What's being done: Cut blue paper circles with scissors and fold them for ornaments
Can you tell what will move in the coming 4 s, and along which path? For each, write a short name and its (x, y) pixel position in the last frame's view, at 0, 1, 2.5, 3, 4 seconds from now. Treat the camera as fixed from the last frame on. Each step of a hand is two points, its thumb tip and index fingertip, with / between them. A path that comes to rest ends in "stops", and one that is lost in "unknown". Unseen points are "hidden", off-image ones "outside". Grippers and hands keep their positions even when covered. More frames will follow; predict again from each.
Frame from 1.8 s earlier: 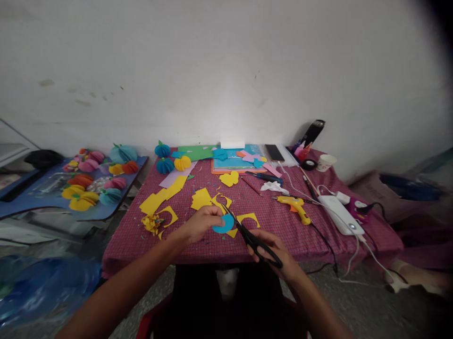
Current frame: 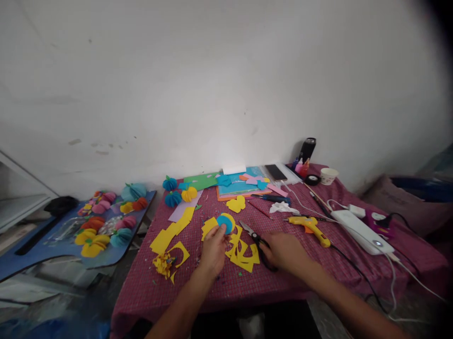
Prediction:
blue paper circle: (224, 224) (222, 208) (234, 213) stops
left hand: (226, 225)/(226, 226) (227, 209)/(225, 209) unknown
right hand: (261, 245)/(261, 245) (242, 202)/(237, 200) (237, 212)/(239, 216) stops

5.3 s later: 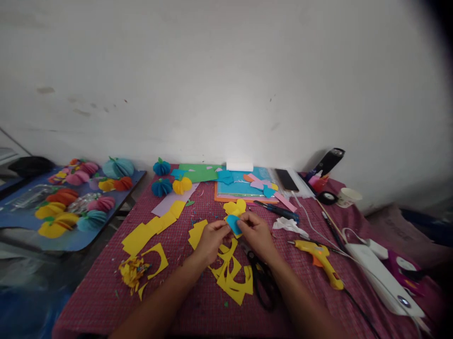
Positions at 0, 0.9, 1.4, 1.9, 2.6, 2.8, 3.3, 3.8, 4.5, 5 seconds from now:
yellow paper square: (231, 235) (229, 230) (228, 228) (226, 218) stops
right hand: (241, 222)/(243, 228) (239, 223)/(241, 229) (237, 220)/(238, 211) (237, 219)/(237, 226) stops

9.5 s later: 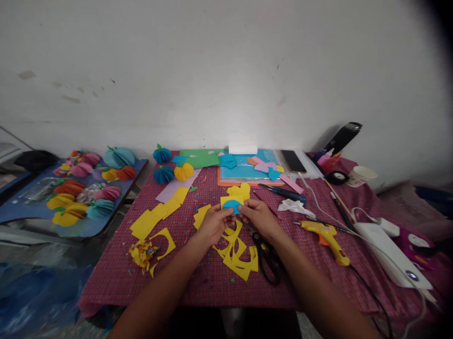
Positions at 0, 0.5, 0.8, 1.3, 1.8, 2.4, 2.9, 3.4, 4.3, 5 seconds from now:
black-handled scissors: (265, 255) (265, 255) (265, 255) (265, 255) (265, 255) (265, 255) (262, 253) (261, 260) (257, 279) (246, 276)
blue paper circle: (232, 206) (233, 206) (233, 206) (232, 206) (232, 207) (232, 204) (226, 205) (227, 206) (230, 230) (230, 239)
yellow paper square: (231, 200) (231, 200) (231, 200) (231, 200) (231, 200) (230, 198) (224, 200) (226, 200) (227, 224) (227, 229)
left hand: (234, 209)/(232, 208) (234, 209)/(233, 208) (234, 209)/(233, 208) (234, 209)/(232, 208) (234, 209)/(233, 208) (232, 207)/(231, 204) (228, 208)/(226, 207) (229, 209)/(227, 207) (234, 237)/(228, 232) (234, 246)/(229, 239)
right hand: (238, 206)/(244, 215) (238, 206)/(244, 215) (238, 206)/(244, 214) (238, 207)/(244, 214) (238, 207)/(244, 214) (243, 203)/(246, 210) (274, 274)/(275, 263) unknown

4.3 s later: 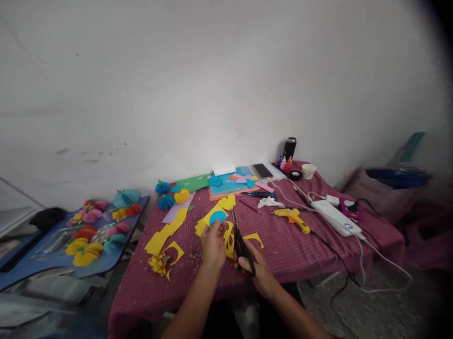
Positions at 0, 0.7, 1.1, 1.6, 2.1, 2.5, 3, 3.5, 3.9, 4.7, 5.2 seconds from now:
right hand: (240, 258)/(235, 243) (232, 259)/(230, 246) (233, 257)/(229, 246) (232, 257)/(229, 248) (232, 258)/(229, 249) (232, 258)/(230, 250) (233, 260)/(230, 250) (237, 260)/(233, 250) stops

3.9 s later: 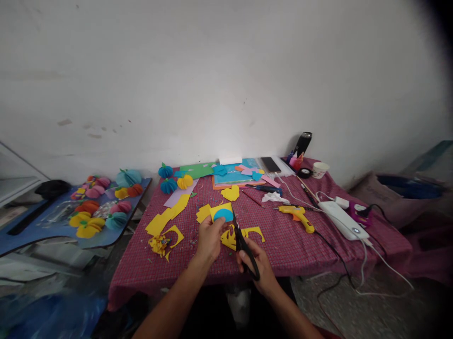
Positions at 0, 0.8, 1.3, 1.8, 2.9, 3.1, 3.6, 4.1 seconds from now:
black-handled scissors: (241, 243) (242, 244) (243, 243) (244, 243) (246, 243) (246, 243) (247, 244) (250, 246)
right hand: (240, 251)/(236, 242) (242, 251)/(237, 242) (244, 250)/(238, 242) (245, 251)/(239, 242) (245, 250)/(240, 242) (246, 251)/(240, 242) (247, 251)/(241, 243) (251, 254)/(244, 247)

